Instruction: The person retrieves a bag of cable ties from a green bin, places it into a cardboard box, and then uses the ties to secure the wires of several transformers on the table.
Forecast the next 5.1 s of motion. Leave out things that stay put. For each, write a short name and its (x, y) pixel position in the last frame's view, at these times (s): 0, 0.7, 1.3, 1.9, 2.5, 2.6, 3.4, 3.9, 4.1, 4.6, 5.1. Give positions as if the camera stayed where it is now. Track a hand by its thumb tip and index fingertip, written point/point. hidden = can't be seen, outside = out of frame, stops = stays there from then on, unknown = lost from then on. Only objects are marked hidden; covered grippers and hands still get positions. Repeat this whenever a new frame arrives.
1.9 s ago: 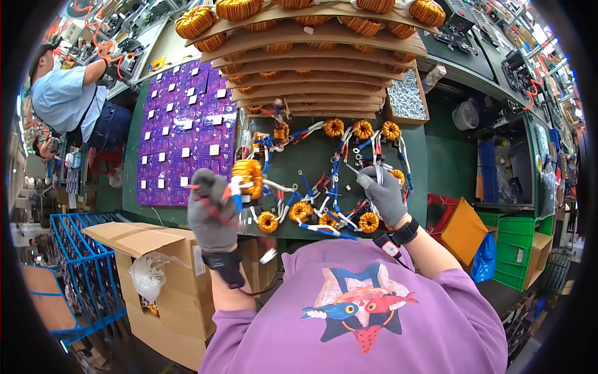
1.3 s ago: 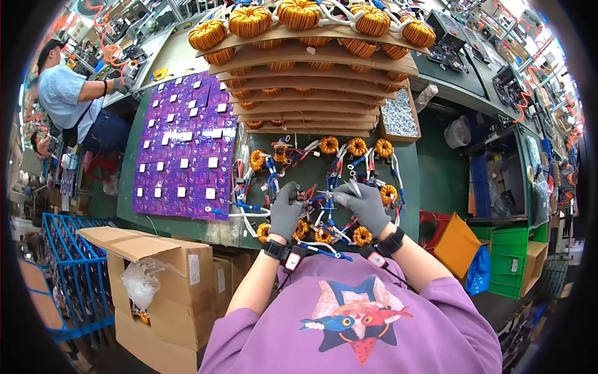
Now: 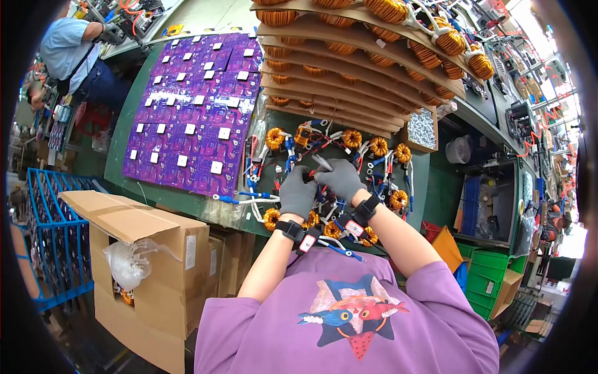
bunch of white cable ties: (323, 164) (322, 167) (333, 164) (327, 168) (390, 177) (413, 184) (433, 218) (431, 199) (410, 191) (373, 187) (372, 179)
copper toroidal transformer with leads: (351, 139) (351, 139) (351, 139) (351, 139) (351, 139) (351, 139) (351, 138) (336, 130) (328, 157) (316, 196) (316, 196)
left hand: (314, 181)/(305, 170) (312, 189)/(310, 190) (313, 183)/(312, 180) (315, 182)/(307, 172) (304, 108)/(301, 99) (304, 100)/(302, 91) (332, 152)/(329, 149) (342, 175)/(343, 160) (337, 201)/(336, 199) (346, 203)/(337, 186) (348, 204)/(341, 186)
right hand: (316, 176)/(320, 172) (310, 177)/(317, 174) (320, 169)/(320, 175) (316, 177)/(317, 174) (385, 181)/(380, 184) (405, 189)/(398, 191) (428, 219)/(422, 215) (426, 201)/(415, 200) (397, 199)/(389, 196) (362, 200)/(361, 198) (362, 194)/(362, 194)

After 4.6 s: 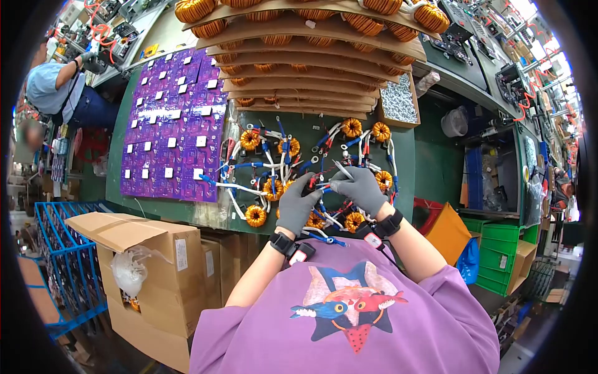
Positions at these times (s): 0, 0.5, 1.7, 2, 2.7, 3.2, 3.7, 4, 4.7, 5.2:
bunch of white cable ties: (344, 171) (342, 163) (333, 170) (338, 166) (334, 162) (339, 163) (334, 168) (359, 163) (416, 199) (388, 180)
copper toroidal transformer with leads: (352, 127) (352, 127) (352, 127) (352, 127) (352, 127) (352, 127) (352, 127) (352, 127) (349, 126) (324, 165)
left hand: (320, 191)/(310, 175) (322, 192)/(314, 174) (318, 198)/(317, 198) (313, 195)/(316, 188) (316, 182)/(314, 182) (313, 184)/(314, 185) (324, 186)/(317, 171) (298, 157)/(282, 145) (335, 133)/(333, 128) (320, 186)/(319, 182)
right hand: (333, 186)/(334, 184) (333, 180)/(335, 180) (318, 183)/(322, 183) (321, 173)/(321, 178) (322, 173)/(323, 177) (325, 167)/(328, 177) (320, 182)/(322, 182) (342, 170)/(341, 169) (411, 201)/(404, 201) (381, 179)/(375, 178)

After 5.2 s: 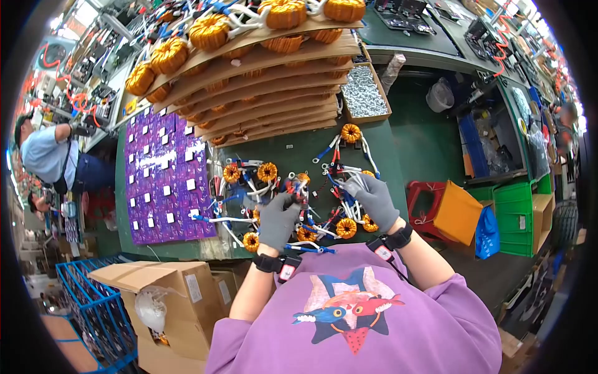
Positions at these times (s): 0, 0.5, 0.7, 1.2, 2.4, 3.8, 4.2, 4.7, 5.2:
bunch of white cable ties: (360, 182) (346, 180) (355, 181) (355, 189) (335, 194) (339, 188) (341, 187) (342, 188) (336, 189)
left hand: (297, 204)/(296, 199) (229, 238)/(227, 225) (295, 227)/(298, 220) (320, 213)/(313, 198) (319, 211)/(318, 196) (321, 215)/(323, 211) (318, 209)/(321, 209) stops
right hand: (351, 184)/(347, 183) (329, 183)/(327, 182) (336, 185)/(334, 185) (340, 200)/(342, 199) (329, 200)/(332, 198) (331, 197)/(330, 201) (330, 197)/(332, 200) (330, 200)/(330, 198) (327, 202)/(326, 199)

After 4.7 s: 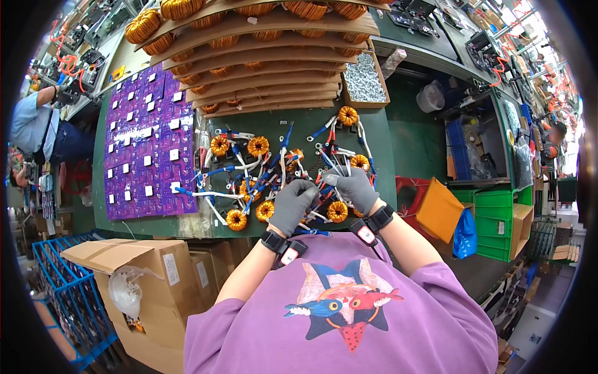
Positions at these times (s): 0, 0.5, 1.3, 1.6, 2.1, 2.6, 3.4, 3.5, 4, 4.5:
bunch of white cable ties: (340, 168) (333, 168) (393, 164) (408, 180) (393, 166) (327, 165) (311, 165) (304, 169) (298, 171) (301, 167)
copper toroidal transformer with leads: (348, 116) (348, 116) (348, 116) (348, 116) (263, 128) (285, 153) (284, 155) stops
left hand: (314, 188)/(315, 189) (314, 187)/(315, 188) (329, 129)/(323, 116) (331, 132)/(331, 133) (274, 154)/(275, 144) (285, 189)/(274, 173) (287, 192)/(281, 179) (287, 192)/(281, 179) (285, 197)/(278, 182) (282, 198)/(271, 185)
right hand: (327, 179)/(325, 178) (323, 181)/(321, 179) (385, 165)/(380, 166) (406, 180)/(401, 181) (390, 168)/(384, 167) (314, 180)/(313, 180) (301, 181)/(302, 181) (297, 183)/(298, 181) (285, 188)/(286, 189) (288, 184)/(291, 184)

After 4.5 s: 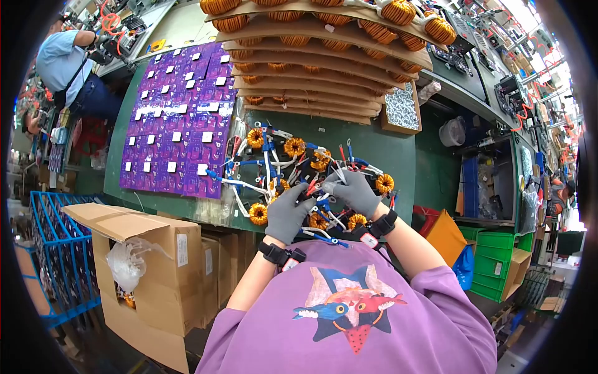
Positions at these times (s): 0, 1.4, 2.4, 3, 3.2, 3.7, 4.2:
bunch of white cable ties: (339, 175) (319, 184) (330, 178) (329, 192) (410, 157) (398, 230) (406, 181)
copper toroidal transformer with leads: (320, 160) (322, 161) (322, 158) (334, 154) hidden hidden hidden
copper toroidal transformer with leads: (384, 183) (384, 183) (384, 183) (384, 183) (386, 184) (391, 185) (277, 179)
left hand: (314, 201)/(305, 187) (303, 201)/(296, 199) (306, 197)/(305, 198) (324, 184)/(316, 165) (370, 159)/(368, 146) (385, 177)/(397, 175) (287, 175)/(288, 172)
right hand: (324, 189)/(325, 189) (307, 197)/(311, 192) (316, 183)/(312, 189) (319, 196)/(320, 190) (394, 162)/(391, 161) (398, 228)/(392, 232) (403, 184)/(399, 183)

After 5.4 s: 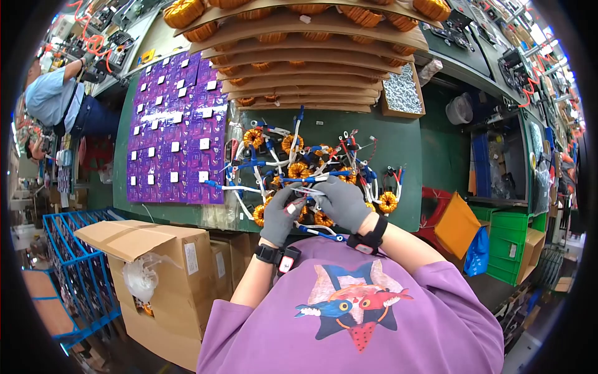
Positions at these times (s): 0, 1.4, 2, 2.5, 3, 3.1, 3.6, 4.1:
bunch of white cable ties: (311, 192) (327, 177) (312, 188) (311, 182) (313, 173) (312, 172) (296, 197) (426, 171)
copper toroidal transformer with leads: (299, 172) (298, 174) (298, 172) (298, 172) (297, 172) (297, 172) (299, 170) (297, 158)
left hand: (304, 201)/(298, 185) (301, 200)/(294, 187) (298, 195)/(293, 193) (294, 202)/(297, 202) (292, 196)/(295, 197) (292, 196)/(295, 198) (297, 188)/(289, 171) (353, 195)/(351, 190)
right hand: (317, 196)/(317, 191) (315, 189)/(318, 189) (304, 194)/(307, 189) (299, 189)/(303, 189) (300, 183)/(300, 186) (301, 184)/(300, 186) (291, 197)/(295, 195) (425, 171)/(417, 174)

